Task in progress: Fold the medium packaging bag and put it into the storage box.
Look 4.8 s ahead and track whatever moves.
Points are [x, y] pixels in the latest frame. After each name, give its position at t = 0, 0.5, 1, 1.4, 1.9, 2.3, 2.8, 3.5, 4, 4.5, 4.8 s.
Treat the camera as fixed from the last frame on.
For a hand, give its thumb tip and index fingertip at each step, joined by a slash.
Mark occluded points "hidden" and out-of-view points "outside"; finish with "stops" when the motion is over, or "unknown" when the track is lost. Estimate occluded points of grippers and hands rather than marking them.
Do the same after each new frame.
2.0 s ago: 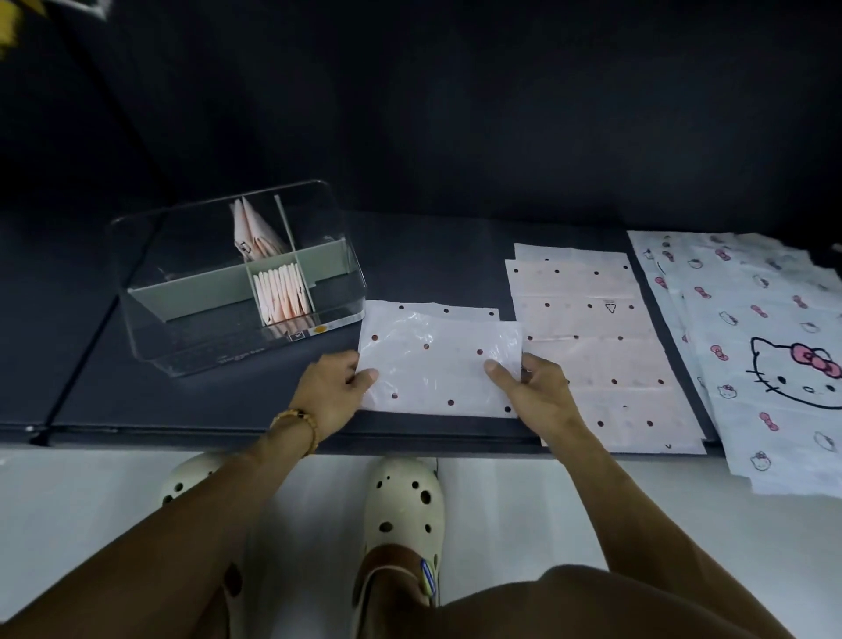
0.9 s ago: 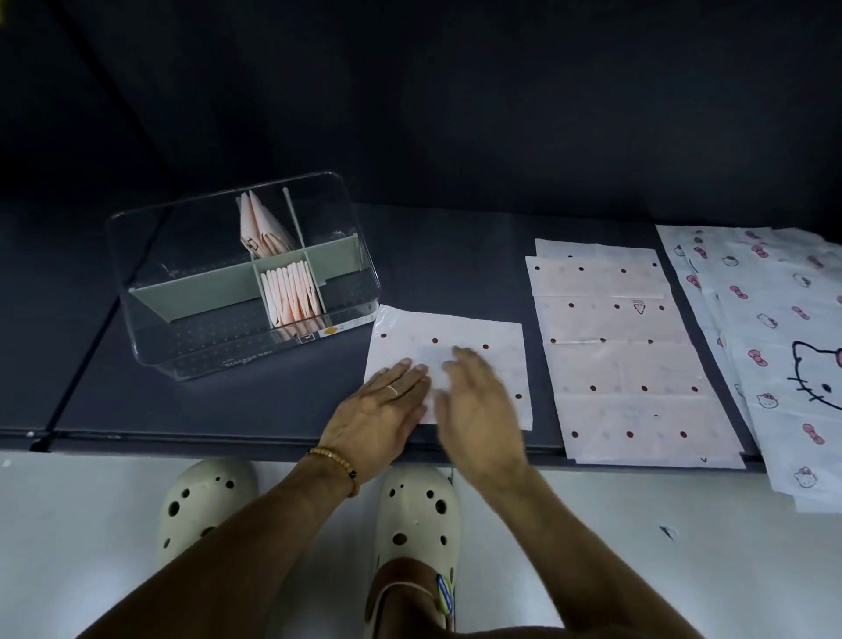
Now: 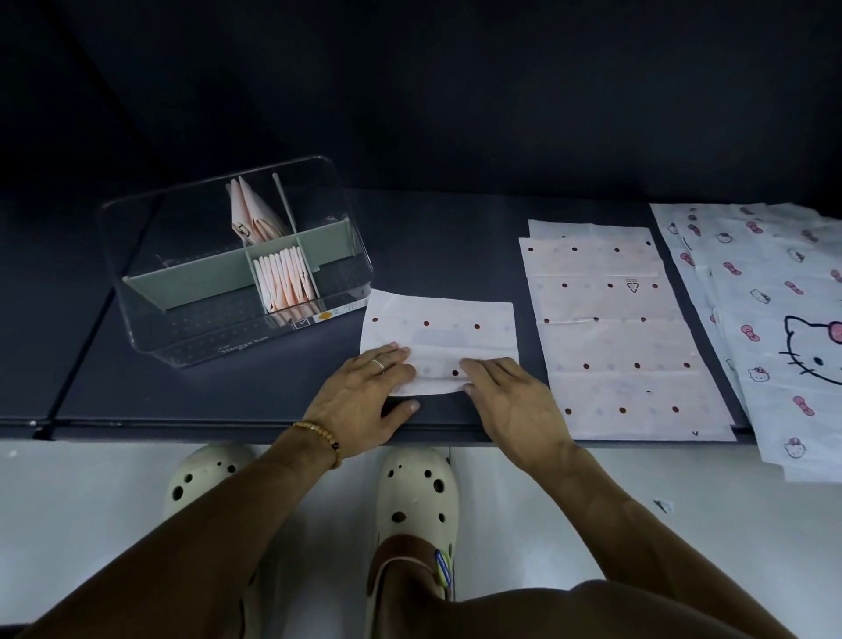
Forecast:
pink polka-dot packaging bag: [438, 344] [429, 375] [420, 373] [425, 373] [414, 374] [414, 375] [420, 355] [414, 359] [427, 366] [415, 357] [432, 370]
left hand: [412, 395]/[416, 364] [367, 358]/[359, 362] [357, 353]/[334, 369] [368, 390]/[372, 356] [361, 396]/[365, 362] [378, 433]/[368, 393] [386, 387]/[374, 405] [398, 352]/[383, 367] [403, 376]/[407, 356] [442, 361]/[461, 325] [415, 357]/[430, 323]
right hand: [472, 388]/[468, 368] [486, 360]/[497, 369] [481, 341]/[495, 351] [485, 343]/[497, 337] [448, 381]/[444, 341] [463, 421]/[444, 385] [410, 407]/[408, 401] [437, 357]/[434, 361] [448, 355]/[456, 333] [455, 380]/[460, 341] [454, 381]/[462, 344]

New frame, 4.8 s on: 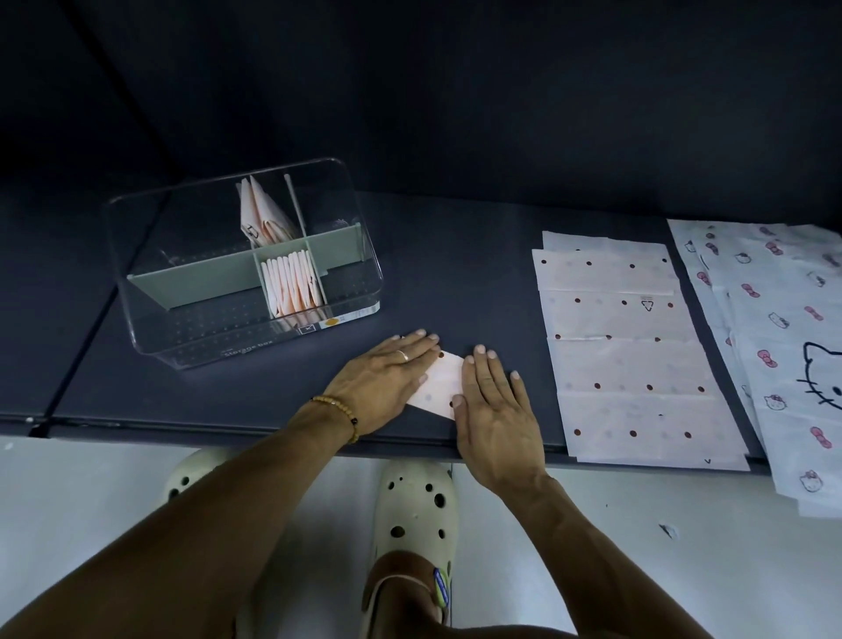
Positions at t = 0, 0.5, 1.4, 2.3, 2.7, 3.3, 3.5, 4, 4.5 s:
pink polka-dot packaging bag: [438, 382] [433, 382] [322, 183] [284, 206] stops
pink polka-dot packaging bag: [631, 352] [631, 352] [631, 352] [631, 352] [631, 352] [595, 354] [582, 345] [464, 346] [461, 358]
left hand: [422, 368]/[438, 334] [430, 350]/[429, 335] [272, 211]/[237, 198] [227, 215]/[231, 206] [447, 299]/[453, 285] [593, 391]/[591, 384] [575, 361]/[573, 368] [434, 372]/[436, 382] [405, 362]/[406, 372]
right hand: [461, 395]/[470, 356] [460, 398]/[467, 359] [338, 185]/[327, 191] [299, 189]/[306, 185] [607, 315]/[606, 310] [656, 413]/[650, 407] [633, 404]/[655, 382] [540, 399]/[548, 409] [521, 317]/[531, 333]

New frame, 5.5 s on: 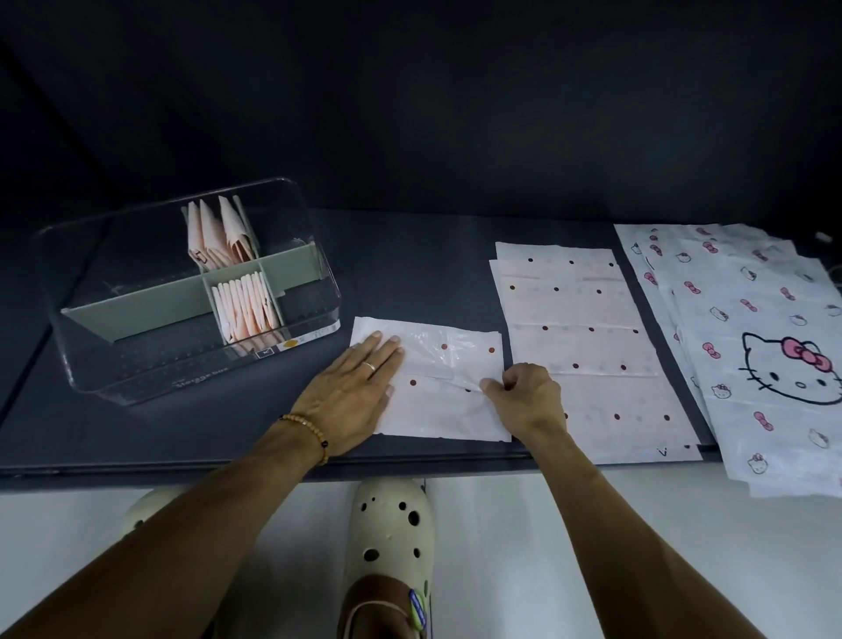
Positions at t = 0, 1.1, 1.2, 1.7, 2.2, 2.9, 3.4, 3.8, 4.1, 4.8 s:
pink polka-dot packaging bag: [430, 378] [426, 375] [427, 370] [422, 382] [420, 379] [424, 381] [424, 380] [403, 390] [406, 376] [405, 377]
left hand: [389, 383]/[401, 338] [407, 412]/[410, 378] [412, 428]/[411, 377] [358, 372]/[340, 389] [356, 360]/[334, 365] [375, 392]/[387, 349] [372, 391]/[384, 352] [356, 481]/[360, 419] [357, 439]/[364, 429] [381, 374]/[369, 394]
right hand: [487, 377]/[504, 395] [473, 442]/[466, 423] [471, 419]/[466, 413] [479, 379]/[494, 386] [477, 365]/[504, 381] [390, 392]/[388, 349] [486, 395]/[486, 354] [440, 420]/[430, 400] [401, 449]/[389, 423] [427, 374]/[421, 386]

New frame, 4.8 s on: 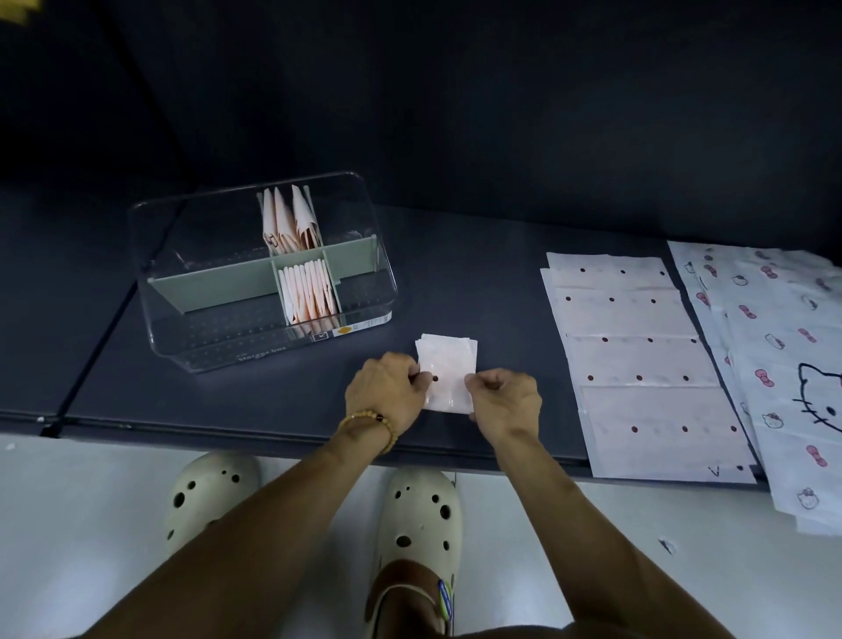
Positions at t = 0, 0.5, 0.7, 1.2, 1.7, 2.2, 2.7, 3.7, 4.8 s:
pink polka-dot packaging bag: [446, 374] [458, 380] [456, 383] [452, 384] [451, 388] [445, 361] [382, 226] [297, 212] [307, 215]
pink polka-dot packaging bag: [641, 357] [641, 357] [641, 357] [641, 357] [641, 357] [641, 357] [641, 357] [641, 357] [601, 365]
left hand: [429, 368]/[416, 386] [447, 379]/[452, 359] [440, 388]/[426, 377] [466, 394]/[485, 360] [428, 368]/[455, 321] [437, 341]/[433, 345] [316, 224]/[297, 216] [268, 239]/[266, 221] [606, 431]/[613, 388]
right hand: [473, 373]/[467, 384] [484, 362]/[483, 363] [491, 386]/[497, 368] [471, 413]/[495, 369] [468, 413]/[491, 370] [469, 371]/[488, 346] [398, 234]/[392, 235] [291, 221]/[290, 205] [641, 432]/[655, 412]

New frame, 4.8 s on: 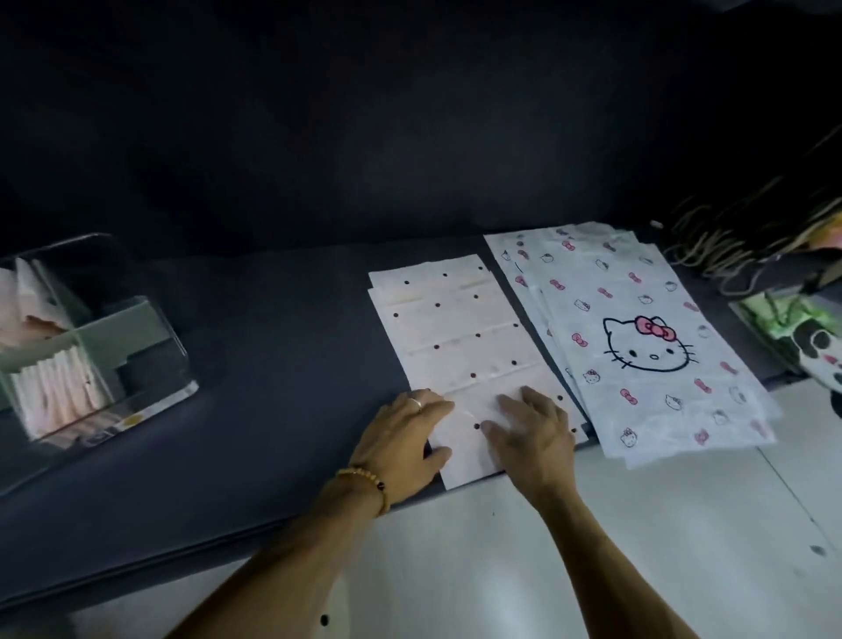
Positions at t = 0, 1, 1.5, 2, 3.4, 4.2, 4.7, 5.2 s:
pink polka-dot packaging bag: [463, 362] [320, 393] [336, 407] [334, 414] [336, 408] [327, 429] stops
left hand: [450, 438]/[450, 392] [268, 440]/[245, 476] [239, 440]/[239, 449] [217, 430]/[191, 428] [279, 478]/[289, 438] [212, 447]/[200, 466] [204, 450]/[194, 421] [239, 474]/[246, 428]
right hand: [487, 425]/[498, 400] [375, 450]/[369, 450] [385, 406]/[389, 419] [375, 410]/[389, 422] [354, 483]/[349, 463] [361, 403]/[379, 421] [352, 398]/[375, 410] [285, 443]/[278, 405]

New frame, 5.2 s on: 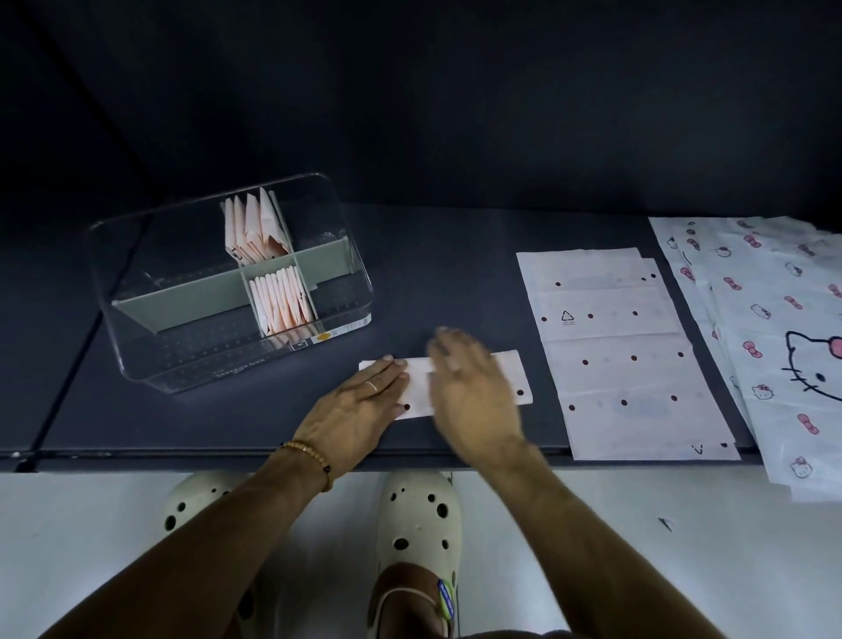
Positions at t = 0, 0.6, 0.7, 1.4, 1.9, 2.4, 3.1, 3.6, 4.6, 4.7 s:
pink polka-dot packaging bag: [441, 383] [447, 384] [439, 379] [428, 367] [418, 370] [438, 377] [438, 373] [435, 375] [359, 257] [355, 235]
left hand: [399, 401]/[406, 363] [398, 401]/[403, 365] [394, 410]/[392, 384] [406, 405]/[382, 421] [399, 371]/[389, 387] [422, 383]/[436, 360] [456, 381]/[474, 348] [418, 336]/[421, 314] [293, 234]/[269, 227] [263, 221]/[230, 207]
right hand: [440, 384]/[436, 349] [503, 395]/[503, 356] [481, 415]/[476, 385] [427, 417]/[421, 417] [447, 372]/[441, 386] [462, 356]/[460, 358] [464, 403]/[479, 367] [464, 402]/[479, 368] [384, 255]/[379, 266] [379, 234]/[373, 242]

